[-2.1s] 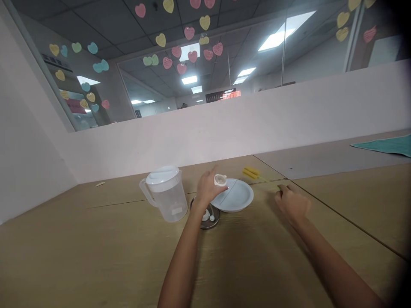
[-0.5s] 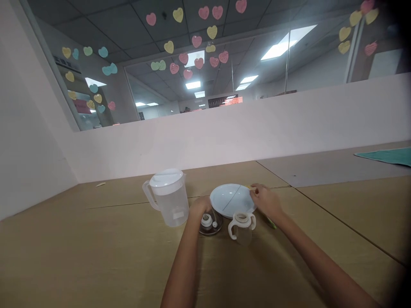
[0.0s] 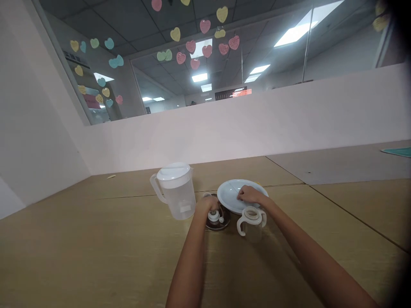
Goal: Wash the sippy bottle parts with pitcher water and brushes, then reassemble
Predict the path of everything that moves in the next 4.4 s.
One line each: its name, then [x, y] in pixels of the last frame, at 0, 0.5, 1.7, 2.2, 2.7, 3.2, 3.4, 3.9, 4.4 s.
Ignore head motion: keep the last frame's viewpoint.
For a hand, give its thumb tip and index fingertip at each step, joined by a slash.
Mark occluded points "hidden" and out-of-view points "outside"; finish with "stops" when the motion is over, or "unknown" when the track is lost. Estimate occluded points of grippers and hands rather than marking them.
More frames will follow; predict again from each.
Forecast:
thin wire straw brush: [236, 192] [254, 164] [257, 153] [252, 157] [257, 154] [259, 167] [265, 177] [254, 178] [248, 179]
clear nipple with weighted straw: [220, 215] [218, 218] [229, 179] [236, 176] [235, 175] [243, 177] [248, 181] [250, 174] [244, 169]
left hand: [215, 213]/[221, 207] [217, 209]/[219, 209] [228, 181]/[230, 184] [232, 181]/[235, 179] [233, 178]/[236, 183] [241, 180]/[245, 181] [245, 181]/[251, 180] [250, 177]/[256, 177] [246, 173]/[249, 174]
right hand: [240, 199]/[239, 203] [255, 170]/[249, 168] [237, 170]/[235, 168] [239, 171]/[236, 171] [240, 169]/[238, 169] [283, 147]/[261, 157] [307, 152]/[286, 173] [260, 165]/[252, 175] [246, 165]/[239, 160]

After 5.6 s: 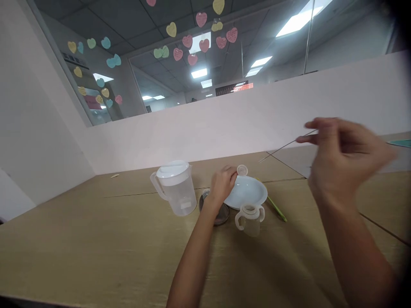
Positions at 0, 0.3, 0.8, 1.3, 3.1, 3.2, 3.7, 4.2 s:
thin wire straw brush: [292, 142] [260, 170] [252, 182] [240, 192] [240, 192] [240, 192] hidden hidden
clear nipple with weighted straw: [242, 171] [238, 187] [239, 186] [236, 168] [249, 179] [251, 180] [248, 194] hidden
white screw collar ring: [213, 212] [213, 212] [213, 212] [213, 212] [215, 199] [218, 196] [226, 194] [235, 183]
left hand: [237, 174]/[240, 175] [236, 188]/[237, 191] [237, 190]/[238, 191] [241, 173]/[242, 172] [215, 194]/[212, 194] [217, 190]/[213, 193] [225, 188]/[222, 192] [234, 176]/[232, 179]
right hand: [335, 126]/[317, 124] [266, 154]/[265, 156] [254, 174]/[256, 170] [250, 164]/[251, 158] [243, 179]/[241, 170] [243, 179]/[241, 171] [240, 196]/[238, 187] [228, 187]/[224, 183]

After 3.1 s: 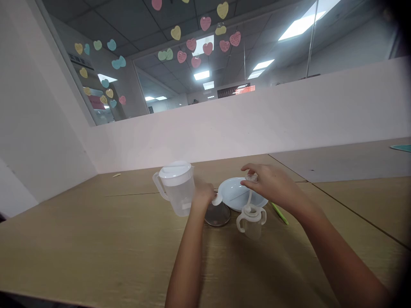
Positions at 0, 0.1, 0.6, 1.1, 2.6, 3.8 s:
clear nipple with weighted straw: [251, 181] [253, 181] [249, 196] hidden [258, 195] hidden
white screw collar ring: [217, 199] [220, 197] [228, 195] [237, 184] [260, 199] [252, 210]
left hand: [216, 195]/[213, 195] [219, 191]/[214, 194] [227, 189]/[223, 193] [237, 177]/[234, 180] [249, 220]/[251, 191] [248, 224]/[249, 209]
right hand: [245, 180]/[243, 172] [245, 180]/[243, 173] [242, 197]/[239, 188] [230, 188]/[227, 183] [257, 192]/[260, 195] [243, 199]/[249, 199]

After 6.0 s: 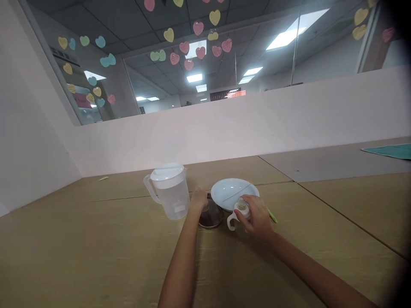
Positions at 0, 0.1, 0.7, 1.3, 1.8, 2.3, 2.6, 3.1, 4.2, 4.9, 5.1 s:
clear dome bottle cap: [205, 205] [205, 206] [243, 202] [241, 204] [240, 200] [240, 202] [244, 206] [245, 208] [239, 196] [229, 201] [231, 199]
left hand: [207, 204]/[207, 199] [208, 204]/[208, 197] [244, 206]/[251, 193] [243, 209]/[255, 192] [242, 210]/[254, 188] [243, 210]/[252, 191] [243, 217]/[244, 205] [237, 214]/[243, 203] [243, 204]/[239, 184] [236, 201]/[225, 195] [234, 204]/[228, 198]
right hand: [237, 211]/[240, 201] [237, 212]/[240, 200] [235, 211]/[241, 194] [235, 213]/[243, 195] [235, 211]/[240, 195] [235, 210]/[239, 195] [234, 213]/[241, 195] [233, 214]/[242, 193] [233, 212]/[241, 193] stops

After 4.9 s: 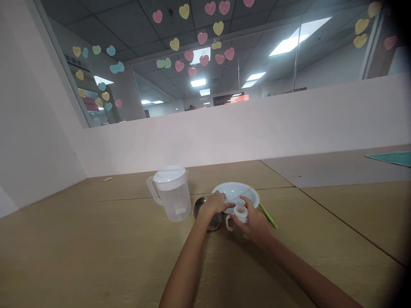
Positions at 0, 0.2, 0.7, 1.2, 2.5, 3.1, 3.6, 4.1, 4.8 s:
clear nipple with weighted straw: [241, 209] [241, 209] [241, 209] [243, 205] [241, 204] [240, 199] [236, 182] [239, 178] [236, 172]
white screw collar ring: [241, 214] [241, 214] [241, 214] [245, 210] [242, 210] [241, 205] [237, 189] [240, 185] [238, 177]
left hand: [236, 204]/[226, 199] [235, 207]/[229, 201] [238, 215]/[247, 205] [250, 218]/[241, 211] [244, 222]/[243, 194] [246, 215]/[244, 188] [243, 196]/[238, 176] [245, 191]/[239, 171] [241, 184]/[236, 164]
right hand: [234, 214]/[240, 198] [234, 214]/[240, 198] [234, 215]/[243, 195] [235, 215]/[244, 194] [233, 215]/[241, 195] [233, 214]/[241, 195] [236, 212]/[238, 200] [242, 206]/[240, 200] [248, 201]/[248, 202]

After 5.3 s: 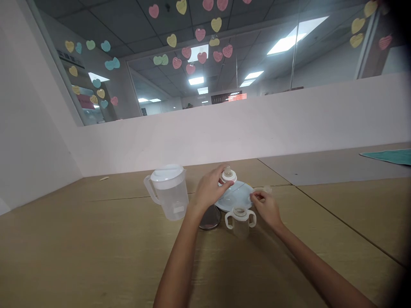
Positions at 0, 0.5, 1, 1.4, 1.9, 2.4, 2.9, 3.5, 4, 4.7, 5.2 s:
clear nipple with weighted straw: [229, 172] [229, 173] [229, 176] [241, 191] [244, 199] [243, 198] [240, 191] [235, 182] [230, 195] stops
white screw collar ring: [229, 177] [229, 178] [232, 180] [247, 195] [251, 201] [249, 200] [250, 197] [250, 198] [249, 200] [238, 203] [238, 203]
left hand: [232, 183]/[231, 166] [233, 183]/[232, 167] [236, 186]/[232, 177] [251, 202]/[243, 192] [255, 209]/[245, 202] [250, 207]/[244, 198] [251, 201]/[245, 190] [242, 185]/[240, 180] [230, 203]/[226, 200] [153, 167]/[148, 167] [156, 174]/[145, 178]
right hand: [252, 194]/[252, 197] [252, 194]/[251, 196] [252, 193]/[248, 195] [249, 204]/[246, 195] [246, 208]/[255, 191] [244, 205]/[248, 191] [245, 201]/[250, 188] [243, 204]/[249, 191] [246, 198]/[251, 194] [251, 198]/[253, 194] [251, 198]/[253, 194]

